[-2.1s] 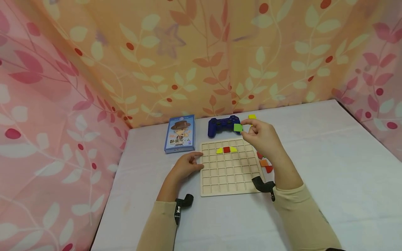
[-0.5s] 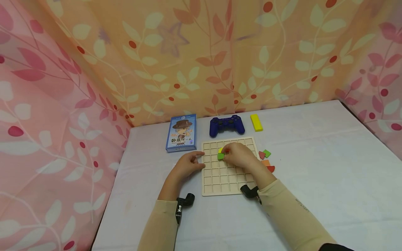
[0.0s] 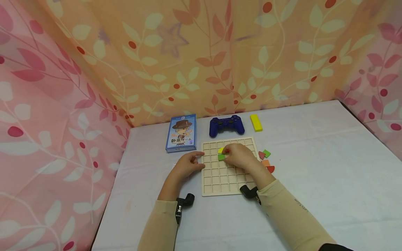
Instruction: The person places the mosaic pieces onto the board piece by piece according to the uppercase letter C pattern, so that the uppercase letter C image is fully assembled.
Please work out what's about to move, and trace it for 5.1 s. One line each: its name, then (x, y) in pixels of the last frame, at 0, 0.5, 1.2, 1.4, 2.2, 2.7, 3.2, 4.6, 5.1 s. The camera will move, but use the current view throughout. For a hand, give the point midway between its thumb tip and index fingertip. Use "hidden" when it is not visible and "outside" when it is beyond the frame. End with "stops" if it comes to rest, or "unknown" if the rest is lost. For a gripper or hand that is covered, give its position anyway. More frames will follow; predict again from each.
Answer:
green square tile: (267, 153) (267, 153) (267, 153) (267, 153) (267, 153) (267, 153) (267, 153) (268, 151) (272, 141)
right hand: (224, 158) (220, 153) (227, 142) (233, 138) (261, 128) (272, 131) (272, 141) (272, 152) (274, 142)

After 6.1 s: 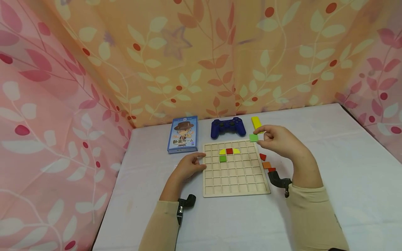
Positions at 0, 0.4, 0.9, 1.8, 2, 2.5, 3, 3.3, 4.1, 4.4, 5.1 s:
green square tile: (254, 138) (243, 142) (230, 150) (223, 165) stops
right hand: (256, 139) (245, 144) (232, 152) (225, 166) (225, 167) (226, 167) (225, 166) (224, 165) (230, 150) (238, 144) (257, 139)

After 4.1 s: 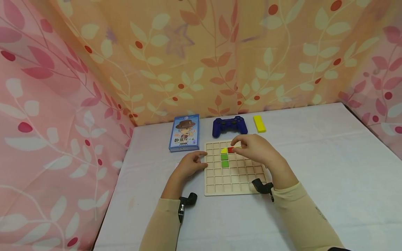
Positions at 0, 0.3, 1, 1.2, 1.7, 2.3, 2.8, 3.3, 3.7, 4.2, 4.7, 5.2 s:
red quarter-circle tile: (265, 156) (265, 156) (265, 156) (265, 156) (265, 156) (265, 153) (265, 149) (265, 140) (259, 138) (244, 141) (232, 151) (225, 161)
right hand: (232, 149) (240, 143) (259, 138) (264, 139) (266, 150) (266, 155) (268, 153) (267, 142) (262, 140) (247, 145) (233, 154) (224, 163)

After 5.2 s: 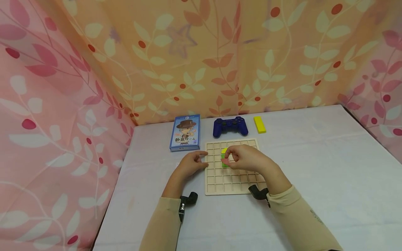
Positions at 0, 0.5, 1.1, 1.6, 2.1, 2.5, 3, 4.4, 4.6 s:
red quarter-circle tile: (225, 161) (225, 169) stops
orange square tile: (269, 164) (269, 164) (269, 164) (269, 164) (269, 164) (269, 164) (269, 164) (270, 150) (270, 147)
right hand: (224, 163) (227, 170) (228, 173) (228, 173) (238, 157) (256, 149) (270, 152) (273, 153) (274, 150)

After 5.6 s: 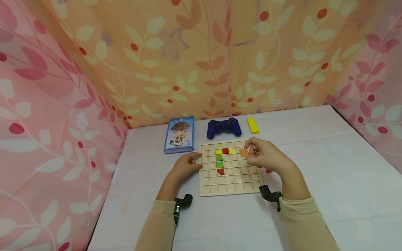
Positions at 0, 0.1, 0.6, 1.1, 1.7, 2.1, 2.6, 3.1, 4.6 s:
orange square tile: (244, 153) (241, 155) (230, 164) (228, 170) stops
right hand: (248, 156) (244, 157) (233, 166) (231, 172) (230, 172) (228, 166) (239, 155) (257, 149) (268, 172)

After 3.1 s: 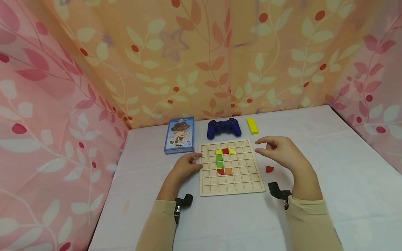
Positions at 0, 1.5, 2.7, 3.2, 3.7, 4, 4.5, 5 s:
red quarter-circle tile: (269, 169) (268, 167) (262, 151) (247, 155) (236, 163) (235, 165) (236, 169) (235, 170)
right hand: (256, 148) (268, 171) (261, 153) (246, 158) (235, 166) (234, 169) stops

